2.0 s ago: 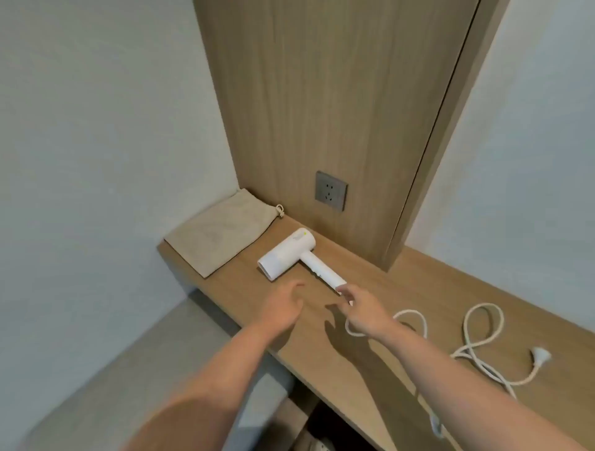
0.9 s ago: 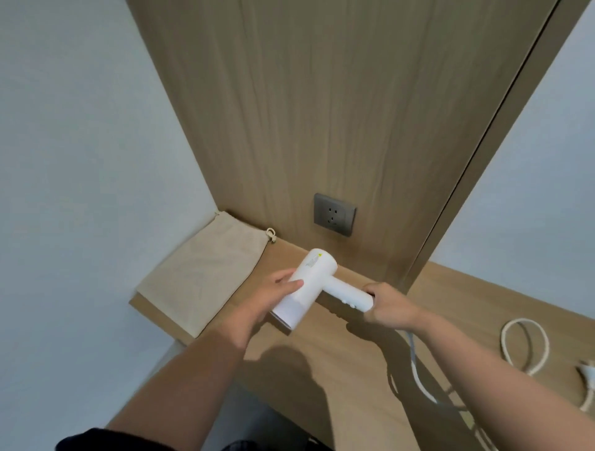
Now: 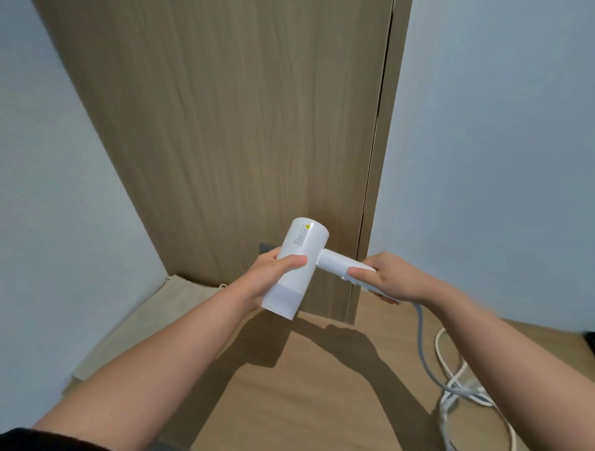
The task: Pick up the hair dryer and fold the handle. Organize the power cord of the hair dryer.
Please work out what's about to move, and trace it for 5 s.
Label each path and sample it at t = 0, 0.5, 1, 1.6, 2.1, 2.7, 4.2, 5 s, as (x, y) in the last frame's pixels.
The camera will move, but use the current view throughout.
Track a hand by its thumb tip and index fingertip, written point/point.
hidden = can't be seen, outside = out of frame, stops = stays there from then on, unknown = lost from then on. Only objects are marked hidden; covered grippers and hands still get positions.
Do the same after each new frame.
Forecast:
white foldable hair dryer: (305, 264) (303, 262) (302, 285) (300, 310) (299, 343) (279, 356) stops
white power cord with plug: (456, 389) (456, 389) (456, 389) (456, 389) (456, 389) (418, 367) (461, 410) (445, 361)
left hand: (306, 261)/(305, 256) (306, 252)/(297, 249) (300, 257)/(292, 261) (288, 284)/(290, 291) (306, 378)/(316, 305) (282, 391)/(292, 330) (381, 345)/(384, 355) (396, 342)/(399, 317)
right hand: (345, 268)/(363, 287) (337, 256)/(349, 278) (333, 270)/(332, 289) (329, 300)/(335, 316) (315, 318)/(331, 333) (339, 364)/(329, 360) (481, 403)/(484, 393) (429, 337)/(436, 340)

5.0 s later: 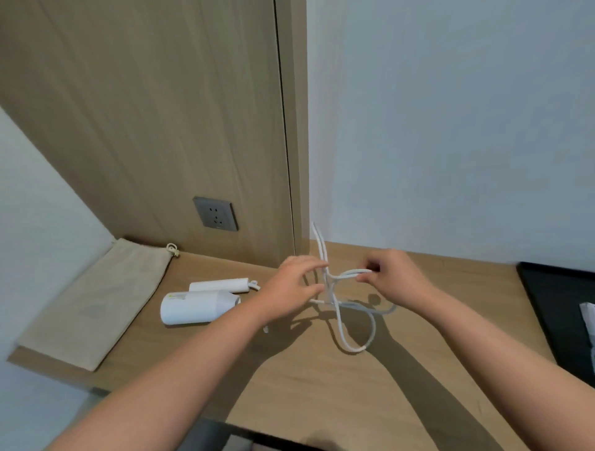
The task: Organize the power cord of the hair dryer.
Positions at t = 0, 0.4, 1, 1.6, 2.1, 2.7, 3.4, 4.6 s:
white power cord with plug: (339, 293) (314, 295) (283, 285) (272, 294) (273, 304) (269, 284) (276, 286) (268, 287)
left hand: (323, 282)/(329, 260) (322, 257)/(327, 258) (280, 233)/(291, 234) (278, 261)/(279, 253) (272, 283)/(275, 290) (253, 256)/(257, 267) (265, 249)/(268, 260) (291, 246)/(294, 243)
right hand: (355, 275)/(362, 278) (342, 254)/(337, 260) (338, 237)/(328, 252) (328, 250)/(323, 231) (329, 231)/(323, 243) (374, 232)/(369, 238) (371, 254)/(367, 248) (304, 219)/(302, 238)

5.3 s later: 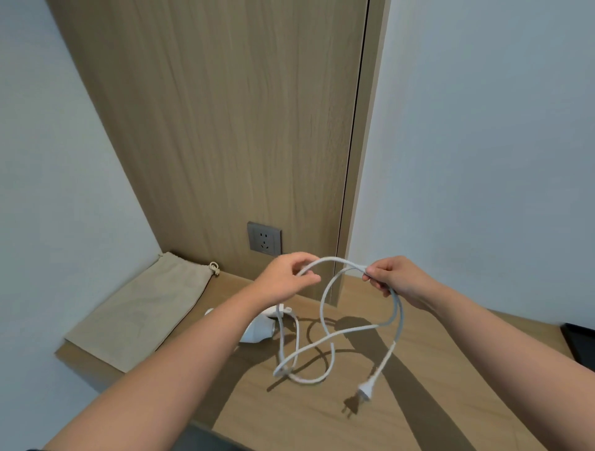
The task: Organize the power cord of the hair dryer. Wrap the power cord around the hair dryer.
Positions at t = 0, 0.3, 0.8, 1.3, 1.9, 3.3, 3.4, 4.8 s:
white foldable hair dryer: (257, 327) (257, 327) (257, 327) (257, 327) (257, 327) (257, 327) (257, 327) (243, 321)
white power cord with plug: (327, 325) (327, 327) (327, 329) (337, 333) (338, 329) (364, 324) (366, 325) (382, 342)
left hand: (320, 275)/(325, 269) (334, 261)/(336, 273) (337, 277)/(333, 287) (301, 246)/(308, 254) (297, 298)/(299, 305) (304, 289)/(317, 282) (306, 289)/(320, 282) (235, 353)/(242, 302)
right hand: (365, 269)/(362, 283) (358, 268)/(356, 287) (361, 269)/(356, 286) (396, 263)/(387, 274) (416, 241)/(407, 244) (451, 313)/(444, 310) (444, 315)/(437, 309) (301, 324)/(309, 324)

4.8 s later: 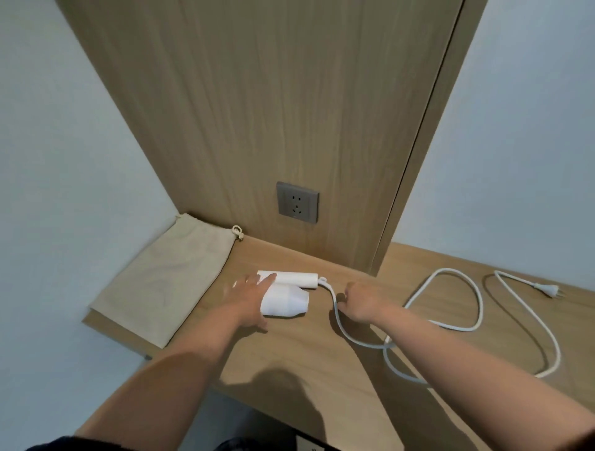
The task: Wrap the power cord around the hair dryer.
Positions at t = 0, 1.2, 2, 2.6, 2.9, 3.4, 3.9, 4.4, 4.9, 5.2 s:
white foldable hair dryer: (276, 296) (381, 252) (401, 239) (381, 279) (387, 286) (422, 309) (417, 300) (426, 302) (411, 296) (394, 263)
white power cord with plug: (437, 324) (468, 351) (425, 323) (444, 378) (487, 382) (483, 415) (476, 403) (469, 399) (469, 400) (398, 343)
left hand: (269, 327)/(271, 273) (341, 280)/(348, 220) (371, 268)/(353, 249) (367, 297)/(340, 278) (361, 314)/(349, 281) (367, 323)/(364, 286) (363, 318)/(372, 255) (374, 309)/(399, 237) (364, 315)/(374, 237) (369, 296)/(357, 220)
right hand: (340, 299)/(348, 298) (413, 217)/(405, 215) (453, 245)/(439, 243) (412, 319)/(419, 328) (406, 317)/(393, 322) (405, 266)/(450, 264) (400, 235)/(424, 258) (395, 229)/(411, 258) (425, 234)/(420, 259) (419, 272)/(425, 281)

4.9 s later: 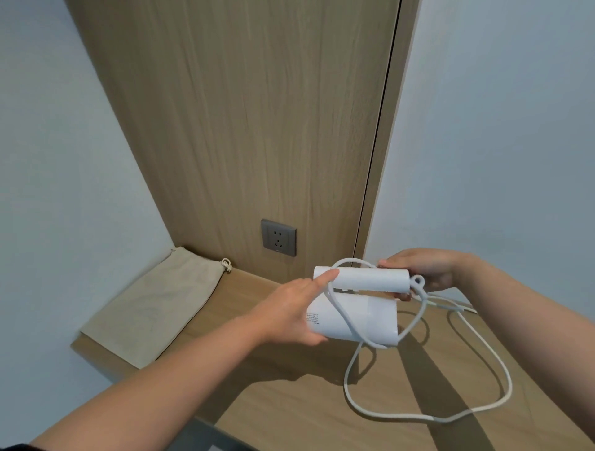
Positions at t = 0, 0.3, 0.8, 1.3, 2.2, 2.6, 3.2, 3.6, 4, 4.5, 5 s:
white foldable hair dryer: (355, 308) (339, 279) (333, 270) (333, 279) (323, 298) (330, 315) (353, 322) (358, 324) (359, 332) (354, 316) (323, 283)
white power cord with plug: (414, 409) (356, 359) (357, 347) (359, 348) (355, 365) (362, 371) (380, 357) (385, 364) (389, 371) (380, 347) (352, 300)
left hand: (327, 332)/(335, 264) (330, 314)/(320, 249) (329, 298)/(308, 246) (331, 306)/(305, 249) (317, 319)/(304, 262) (311, 331)/(333, 278) (324, 341)/(351, 289) (321, 346)/(348, 295) (322, 350)/(348, 299) (326, 345)/(335, 280) (319, 304)/(306, 257)
right hand: (376, 263)/(375, 285) (375, 296)/(379, 304) (373, 259)/(357, 287) (367, 286)/(363, 296) (354, 329)/(374, 336) (349, 323)/(357, 328) (345, 272)/(361, 277) (364, 279)/(361, 288) (356, 283)/(364, 291) (383, 292)/(376, 295) (362, 307)/(363, 328)

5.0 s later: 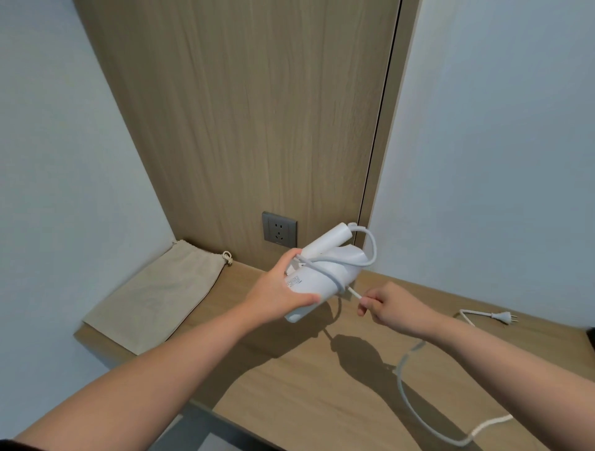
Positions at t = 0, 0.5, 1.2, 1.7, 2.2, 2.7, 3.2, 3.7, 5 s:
white foldable hair dryer: (324, 272) (332, 284) (348, 313) (351, 311) (357, 309) (356, 307) (348, 305) (350, 309) (328, 284)
white power cord with plug: (351, 290) (342, 308) (355, 311) (353, 309) (354, 308) (352, 309) (342, 309) (343, 310) (338, 277)
left hand: (319, 293)/(306, 247) (320, 308)/(317, 248) (325, 323)/(354, 272) (323, 330)/(334, 261) (333, 326)/(346, 257) (328, 324)/(356, 271) (320, 325)/(341, 273) (321, 326)/(347, 277) (324, 292)/(314, 261)
right hand: (361, 297)/(362, 317) (349, 320)/(360, 334) (356, 289)/(388, 280) (362, 266)/(373, 272) (356, 264)/(355, 270) (352, 263)/(349, 268) (339, 260)/(339, 265) (341, 264)/(336, 267) (361, 298)/(359, 315)

